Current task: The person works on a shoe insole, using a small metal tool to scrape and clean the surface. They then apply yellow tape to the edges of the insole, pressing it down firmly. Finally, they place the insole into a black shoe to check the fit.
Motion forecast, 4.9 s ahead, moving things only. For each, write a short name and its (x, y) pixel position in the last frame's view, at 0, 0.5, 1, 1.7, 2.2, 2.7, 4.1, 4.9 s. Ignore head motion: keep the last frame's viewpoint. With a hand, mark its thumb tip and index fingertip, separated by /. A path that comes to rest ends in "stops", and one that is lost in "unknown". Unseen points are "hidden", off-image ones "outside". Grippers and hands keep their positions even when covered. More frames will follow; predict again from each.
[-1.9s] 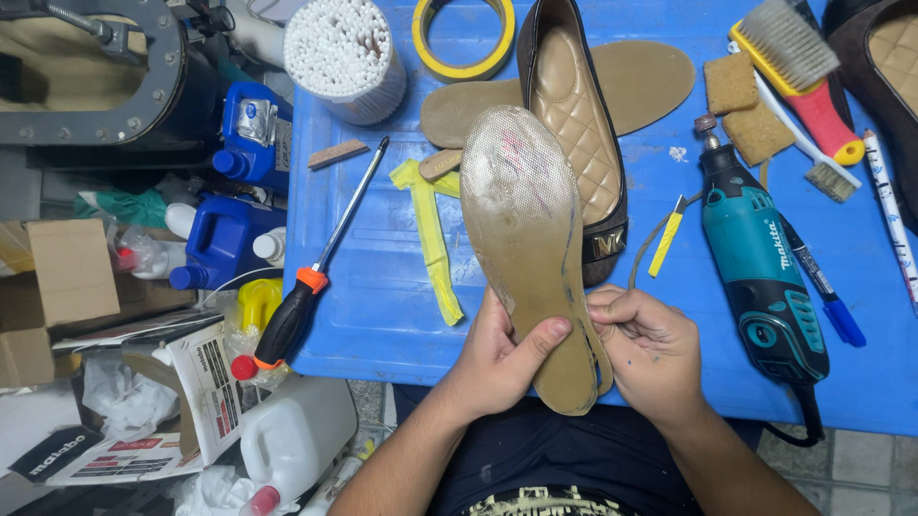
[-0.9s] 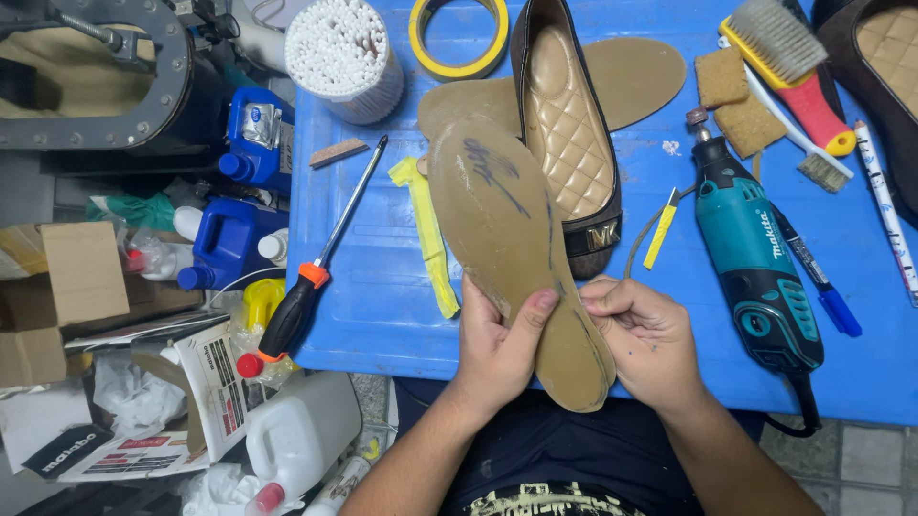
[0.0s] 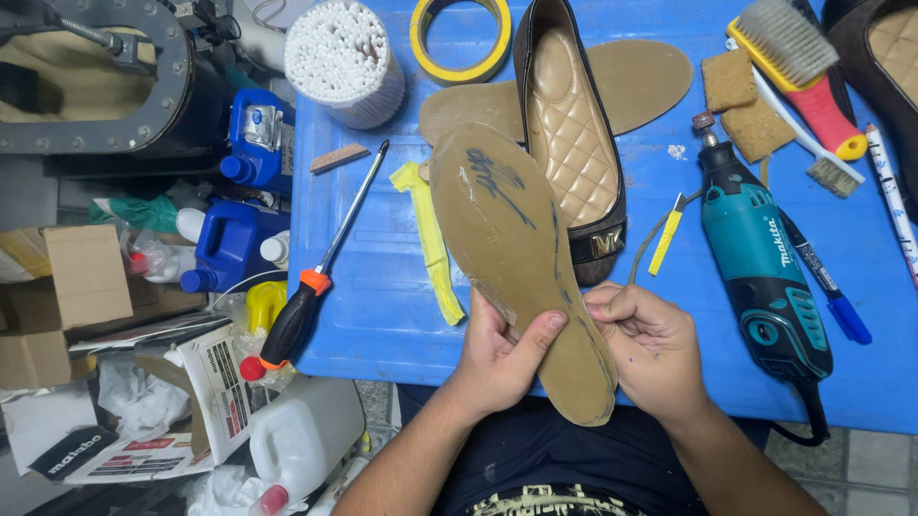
tan shoe sole with black marker writing: (518, 267) (522, 271) (526, 271) (531, 273) (537, 277) (541, 280) (541, 286) (538, 292)
left hand: (555, 321)/(527, 274) (557, 321)/(529, 270) (558, 323)/(532, 270) (562, 326)/(536, 263) (565, 330)/(540, 267) (567, 335)/(547, 272) (555, 318)/(561, 299) (557, 322)/(564, 309)

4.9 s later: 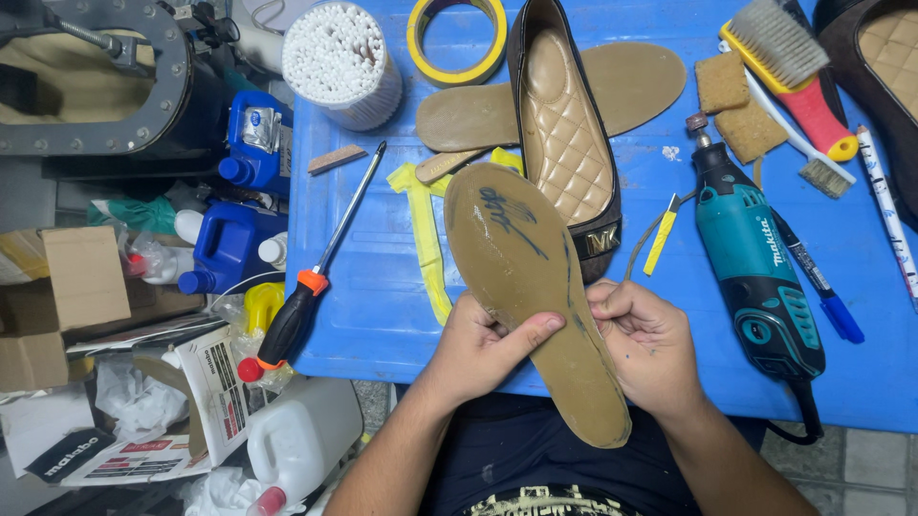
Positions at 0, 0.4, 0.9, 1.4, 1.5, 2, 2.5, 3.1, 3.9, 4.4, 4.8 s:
tan shoe sole with black marker writing: (535, 294) (536, 296) (540, 300) (553, 313) (554, 318) (559, 318) (556, 319) (558, 324) (552, 308) (553, 319) (554, 322)
left hand: (554, 323)/(561, 311) (555, 327)/(562, 314) (557, 330)/(563, 315) (545, 294)/(548, 284) (544, 297)/(549, 286) (554, 316)/(564, 309) (554, 316)/(562, 307) (558, 317)/(567, 307) (541, 295)/(551, 286) (554, 302)/(562, 297) (558, 305)/(566, 300)

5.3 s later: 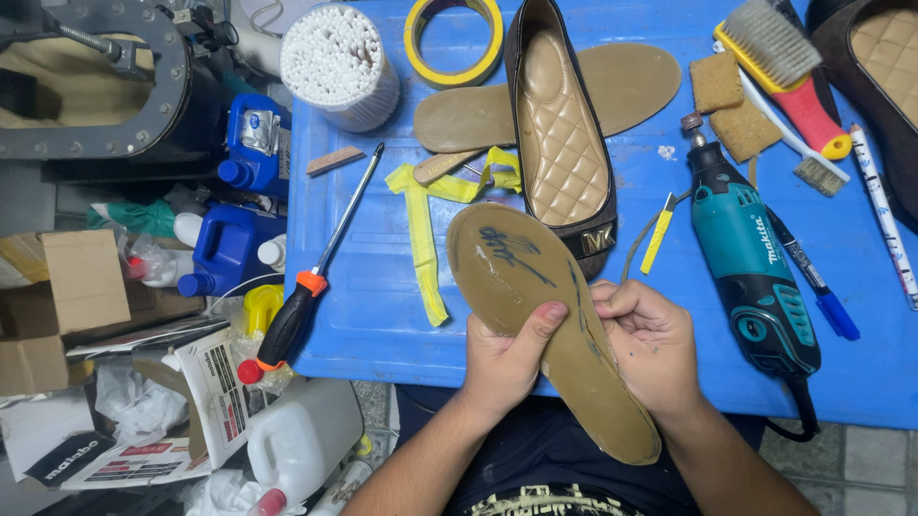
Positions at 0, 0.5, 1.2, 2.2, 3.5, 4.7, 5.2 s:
tan shoe sole with black marker writing: (552, 324) (555, 326) (549, 316) (569, 337) (568, 340) (563, 324) (564, 327)
left hand: (557, 310)/(568, 303) (560, 311)/(567, 300) (552, 310)/(560, 299) (562, 309)/(564, 296) (568, 314)/(564, 291) (539, 292)/(523, 260) (585, 336)/(533, 267)

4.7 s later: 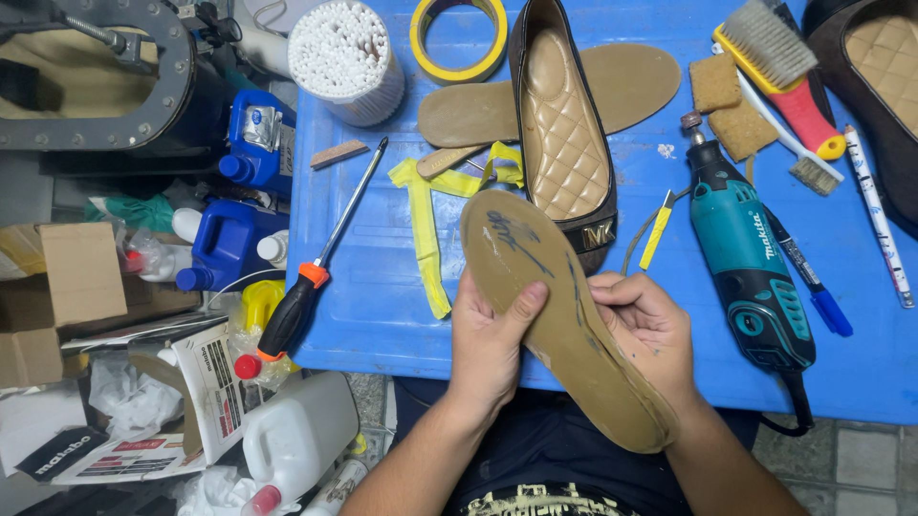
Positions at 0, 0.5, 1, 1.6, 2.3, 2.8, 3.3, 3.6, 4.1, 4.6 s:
tan shoe sole with black marker writing: (564, 318) (565, 320) (570, 338) (579, 323) (579, 333) (577, 335) (564, 313) (568, 334) stops
left hand: (540, 286)/(523, 256) (586, 329)/(534, 261) (595, 328)/(550, 266) (582, 302)/(581, 287) (585, 312)/(586, 297) (588, 317)/(589, 298) (582, 301)/(578, 283) (581, 297)/(581, 280) (585, 299)/(587, 284) (588, 303)/(588, 289)
right hand: (593, 304)/(593, 300) (596, 314)/(601, 309) (605, 306)/(611, 307) (612, 305)/(617, 303) (611, 304)/(617, 304) (614, 302)/(619, 301) stops

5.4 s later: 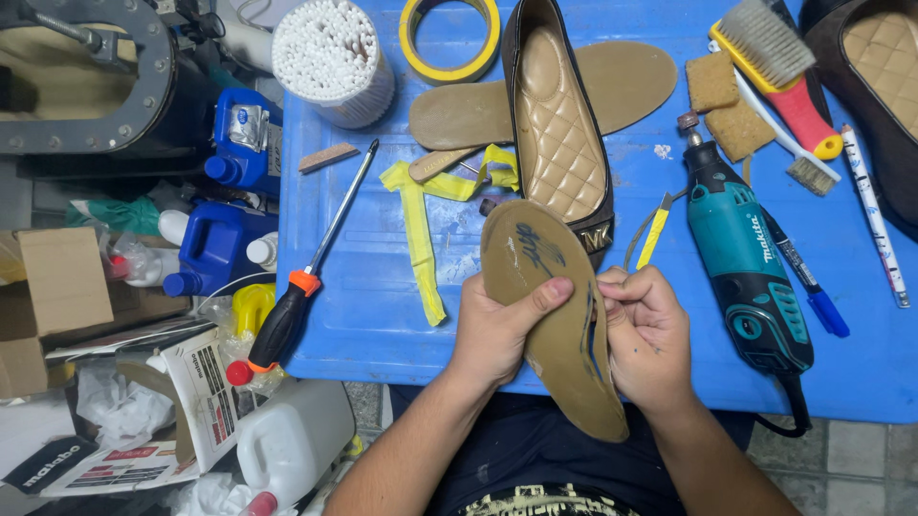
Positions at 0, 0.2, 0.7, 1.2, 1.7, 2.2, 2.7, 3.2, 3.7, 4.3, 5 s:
tan shoe sole with black marker writing: (554, 318) (555, 330) (561, 330) (565, 331) (565, 334) (565, 333) (562, 332) (549, 320) (531, 315) (499, 308) (521, 301)
small yellow-handled blade: hidden hidden hidden hidden hidden hidden hidden (629, 284) (630, 285) (629, 291) (616, 264)
left hand: (562, 286)/(564, 275) (558, 283)/(561, 272) (571, 295)/(575, 289) (575, 297)/(580, 292) (580, 300)/(585, 292) (579, 301)/(582, 294) (586, 314)/(587, 305) (569, 305)/(565, 277) (532, 288)/(538, 252) (543, 264)/(532, 240) (569, 251)/(579, 227)
right hand: (600, 298)/(605, 297) (598, 298)/(603, 299) (602, 300)/(611, 304) (604, 298)/(613, 300) (607, 296)/(614, 297) (606, 296)/(615, 296) (625, 281)/(632, 280) (633, 293)/(641, 285) (639, 296)/(643, 287) (632, 301)/(633, 283) (612, 291)/(621, 229)

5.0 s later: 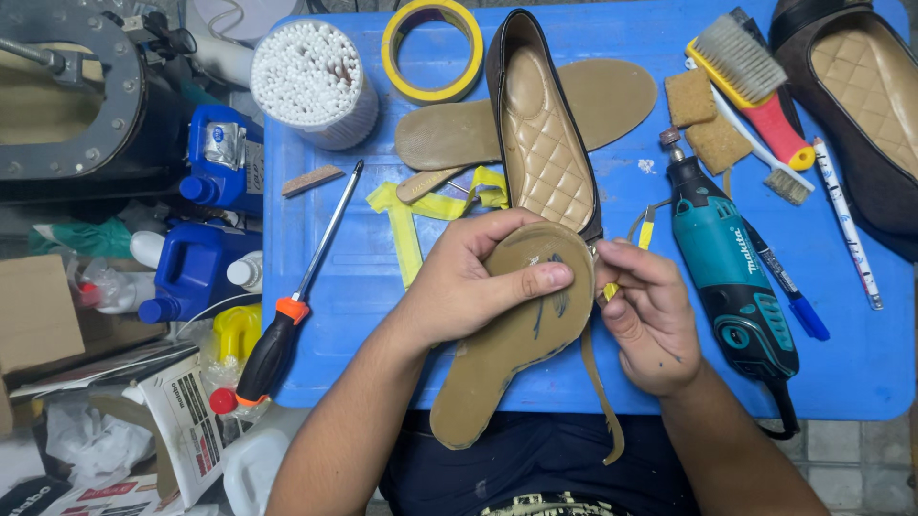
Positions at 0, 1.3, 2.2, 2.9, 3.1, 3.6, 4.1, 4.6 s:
tan shoe sole with black marker writing: (516, 327) (524, 343) (525, 334) (535, 339) (534, 333) (547, 344) (537, 325) (539, 328)
left hand: (562, 277)/(570, 250) (578, 309)/(579, 281) (568, 295)/(571, 271) (577, 296)/(579, 271) (575, 288)/(577, 264) (592, 305)/(595, 280) (571, 276)/(572, 255) (577, 282)/(579, 260)
right hand: (604, 310)/(610, 249) (599, 316)/(600, 278) (610, 303)/(610, 286) (606, 288)/(608, 284) (607, 286)/(610, 283) (619, 277)/(625, 276) (608, 281)/(611, 276) (608, 277)/(608, 277)

